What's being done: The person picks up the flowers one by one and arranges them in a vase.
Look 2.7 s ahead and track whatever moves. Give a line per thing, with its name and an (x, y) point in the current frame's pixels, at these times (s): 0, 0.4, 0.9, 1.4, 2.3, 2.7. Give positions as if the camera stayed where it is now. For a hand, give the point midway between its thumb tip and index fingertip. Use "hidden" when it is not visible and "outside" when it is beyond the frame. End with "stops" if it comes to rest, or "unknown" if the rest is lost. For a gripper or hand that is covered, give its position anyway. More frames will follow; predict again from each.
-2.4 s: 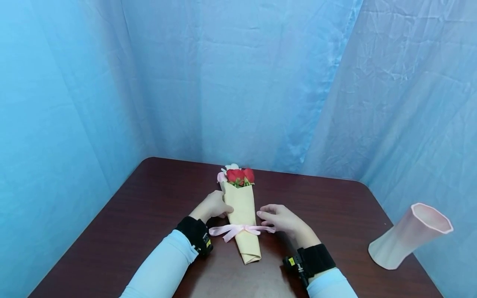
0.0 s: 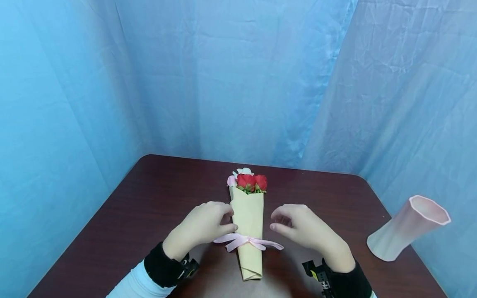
left hand: (235, 224) (234, 239) (234, 243) (234, 249) (233, 238) (235, 231)
right hand: (272, 224) (269, 246) (267, 253) (268, 252) (263, 246) (262, 239)

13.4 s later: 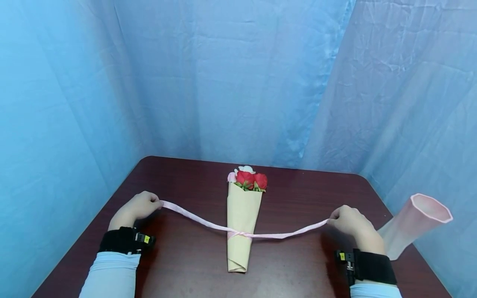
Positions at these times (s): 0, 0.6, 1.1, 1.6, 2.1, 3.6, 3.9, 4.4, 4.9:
left hand: (161, 207) (159, 196) (166, 176) (190, 182) (209, 196) (234, 234) stops
right hand: (329, 223) (331, 214) (318, 195) (304, 193) (290, 202) (256, 226) (256, 230) (250, 236) (246, 239)

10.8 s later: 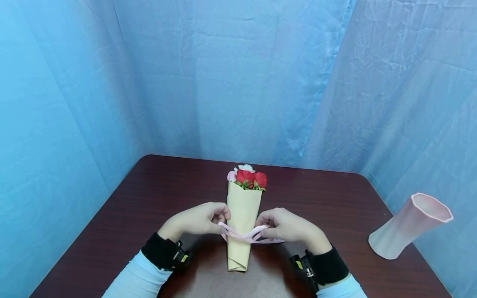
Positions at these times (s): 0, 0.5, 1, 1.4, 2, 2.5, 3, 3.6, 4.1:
pink ribbon: (241, 237) (240, 231) (240, 227) (240, 228) (247, 237) (250, 240) stops
left hand: (228, 225) (218, 216) (215, 216) (207, 211) (203, 210) (202, 209) (193, 213) (186, 210) (179, 205)
right hand: (261, 232) (268, 227) (275, 225) (279, 224) (292, 223) (298, 224) (307, 224) (316, 226) (322, 225)

